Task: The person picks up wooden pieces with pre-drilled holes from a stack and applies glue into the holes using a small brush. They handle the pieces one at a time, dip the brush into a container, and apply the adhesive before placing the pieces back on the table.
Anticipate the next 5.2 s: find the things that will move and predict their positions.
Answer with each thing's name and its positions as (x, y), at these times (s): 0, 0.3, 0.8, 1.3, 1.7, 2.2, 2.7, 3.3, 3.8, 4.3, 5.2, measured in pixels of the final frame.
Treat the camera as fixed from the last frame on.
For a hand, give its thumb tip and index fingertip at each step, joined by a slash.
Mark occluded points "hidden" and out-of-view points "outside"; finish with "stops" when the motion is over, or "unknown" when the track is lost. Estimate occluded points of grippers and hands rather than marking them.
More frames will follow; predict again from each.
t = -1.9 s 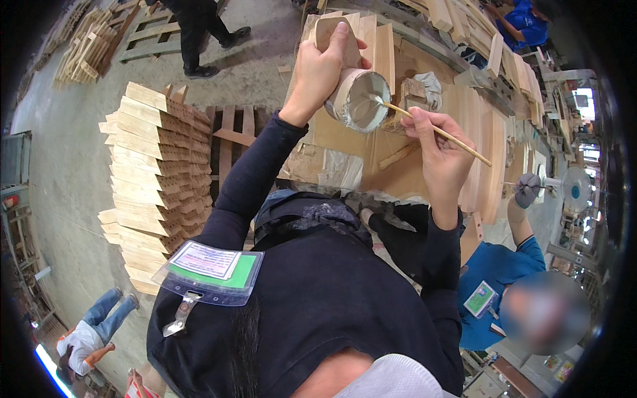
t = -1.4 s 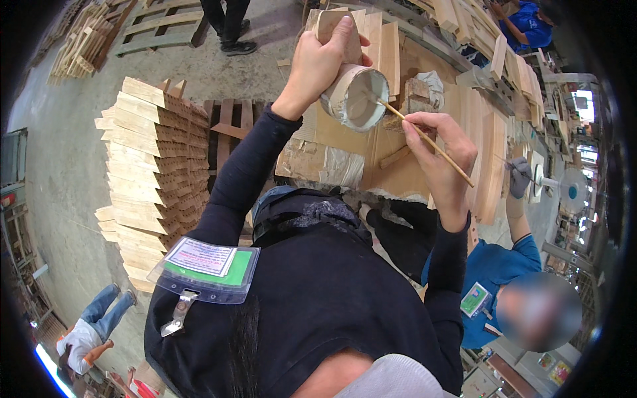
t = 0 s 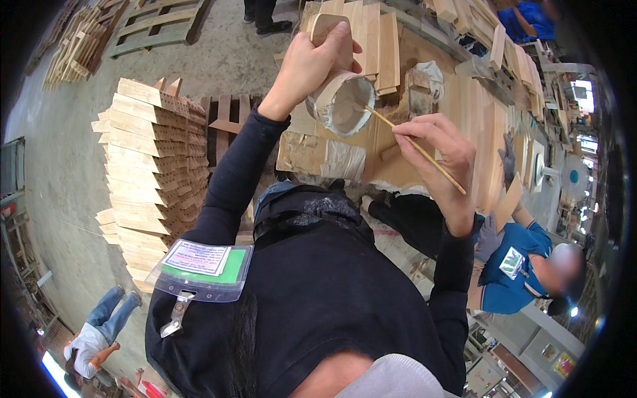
glue cup with wooden base: (342, 99) (341, 105) (341, 104) (346, 93) (350, 86) (353, 89) (349, 96) (345, 97) (355, 95) (408, 80) (438, 105)
thin wooden glue brush: (413, 147) (420, 146) (423, 124) (419, 143) (417, 144) (433, 122) (422, 139) (418, 145) (419, 156) (477, 196) (465, 198)
left hand: (346, 30)/(354, 46) (347, 35)/(355, 51) (352, 33)/(358, 57) (352, 17)/(361, 36) (344, 13)/(357, 30) (347, 14)/(360, 31) (347, 22)/(360, 42) (346, 25)/(356, 39) (364, 25)/(373, 47) (424, 34)/(428, 53) (415, 71)/(421, 62)
right hand: (407, 140)/(406, 129) (407, 137)/(404, 125) (405, 114)/(402, 103) (406, 132)/(405, 123) (397, 129)/(394, 124) (416, 111)/(415, 99) (410, 123)/(411, 115) (413, 138)/(408, 126) (423, 161)/(412, 152) (472, 193)/(472, 184) (465, 192)/(464, 177)

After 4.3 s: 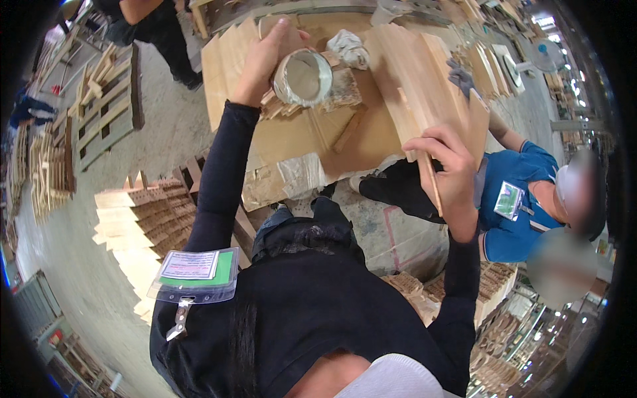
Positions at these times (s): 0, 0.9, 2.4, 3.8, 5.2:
glue cup with wooden base: (302, 76) (346, 74) stops
thin wooden glue brush: (423, 154) (423, 156) (322, 252) (268, 254) (268, 136)
left hand: (286, 24)/(305, 37) (323, 53)/(324, 40) (295, 277)/(295, 276) (238, 282)/(238, 281) (238, 149)/(238, 144)
right hand: (417, 153)/(410, 145) (419, 150)/(410, 135) (286, 280)/(288, 267) (241, 287)/(237, 273) (241, 180)/(236, 152)

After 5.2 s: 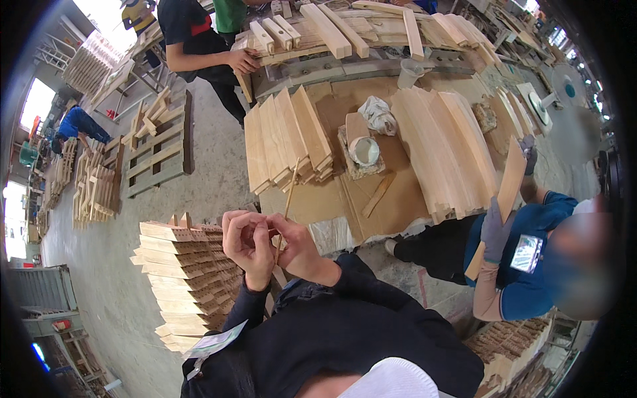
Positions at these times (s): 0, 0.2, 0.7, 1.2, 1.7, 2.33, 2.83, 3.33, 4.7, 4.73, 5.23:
thin wooden glue brush: (286, 211) (311, 200) (320, 199) (318, 195) (324, 220) (351, 200) (369, 203) (350, 201) (351, 210) (350, 211) (360, 211)
left hand: (260, 220)/(259, 217) (283, 211)/(284, 208) (297, 202)/(298, 200) (293, 201)/(293, 197) (300, 202)/(301, 197) (281, 153)/(267, 144) (289, 157)/(272, 143) (287, 158)/(272, 143) (279, 159)/(266, 144) stops
right hand: (262, 242)/(259, 222) (284, 233)/(283, 212) (293, 224)/(294, 204) (292, 223)/(291, 205) (301, 224)/(301, 200) (333, 188)/(328, 191) (382, 197)/(360, 176) (355, 194)/(338, 195) (348, 203)/(337, 205) (348, 203)/(337, 205) (360, 204)/(347, 207)

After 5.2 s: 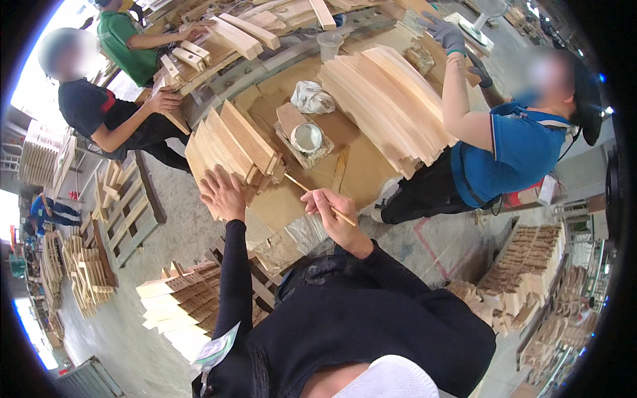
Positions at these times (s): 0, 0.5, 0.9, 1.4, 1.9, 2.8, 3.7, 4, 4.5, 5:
thin wooden glue brush: (320, 199) (319, 196) (317, 195) (318, 196) (324, 194) (307, 212) (301, 218) (304, 216) (326, 218) (355, 202)
flat brown wooden strip: (340, 169) (340, 169) (340, 169) (340, 169) (340, 169) (340, 169) (340, 169) (340, 169) (341, 173) (349, 191)
left hand: (232, 176)/(215, 166) (232, 177)/(215, 168) (235, 176)/(216, 168) (236, 174)/(217, 166) (233, 177)/(215, 168) (234, 174)/(217, 166) (236, 174)/(218, 165) (238, 177)/(223, 165) (337, 204)/(332, 202) (342, 212)/(339, 211)
right hand: (316, 193)/(307, 200) (316, 191)/(306, 197) (315, 191)/(305, 197) (314, 191)/(306, 197) (321, 189)/(313, 194) (302, 208)/(296, 212) (295, 214)/(290, 218) (298, 214)/(291, 217) (325, 217)/(316, 219) (357, 200)/(346, 202)

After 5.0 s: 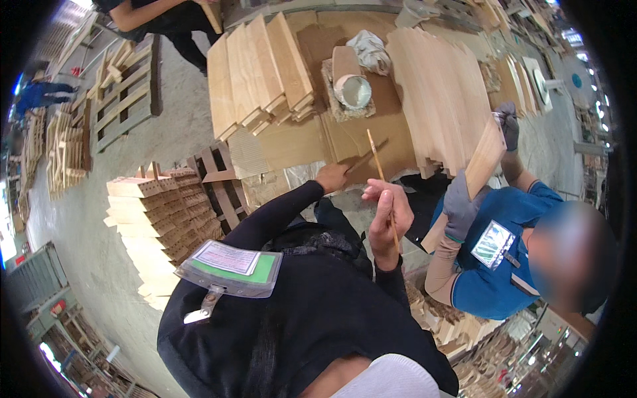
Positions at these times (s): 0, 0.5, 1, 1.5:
thin wooden glue brush: (383, 189) (363, 160) (363, 143) (320, 131)
flat brown wooden strip: (363, 159) (271, 146) stops
left hand: (346, 176)/(344, 173) (250, 173)/(250, 164) (251, 183)/(247, 178) (172, 381)/outside
right hand: (386, 189)/(373, 183) (368, 156)/(351, 153) (366, 150)/(366, 149) (338, 139)/(330, 137)

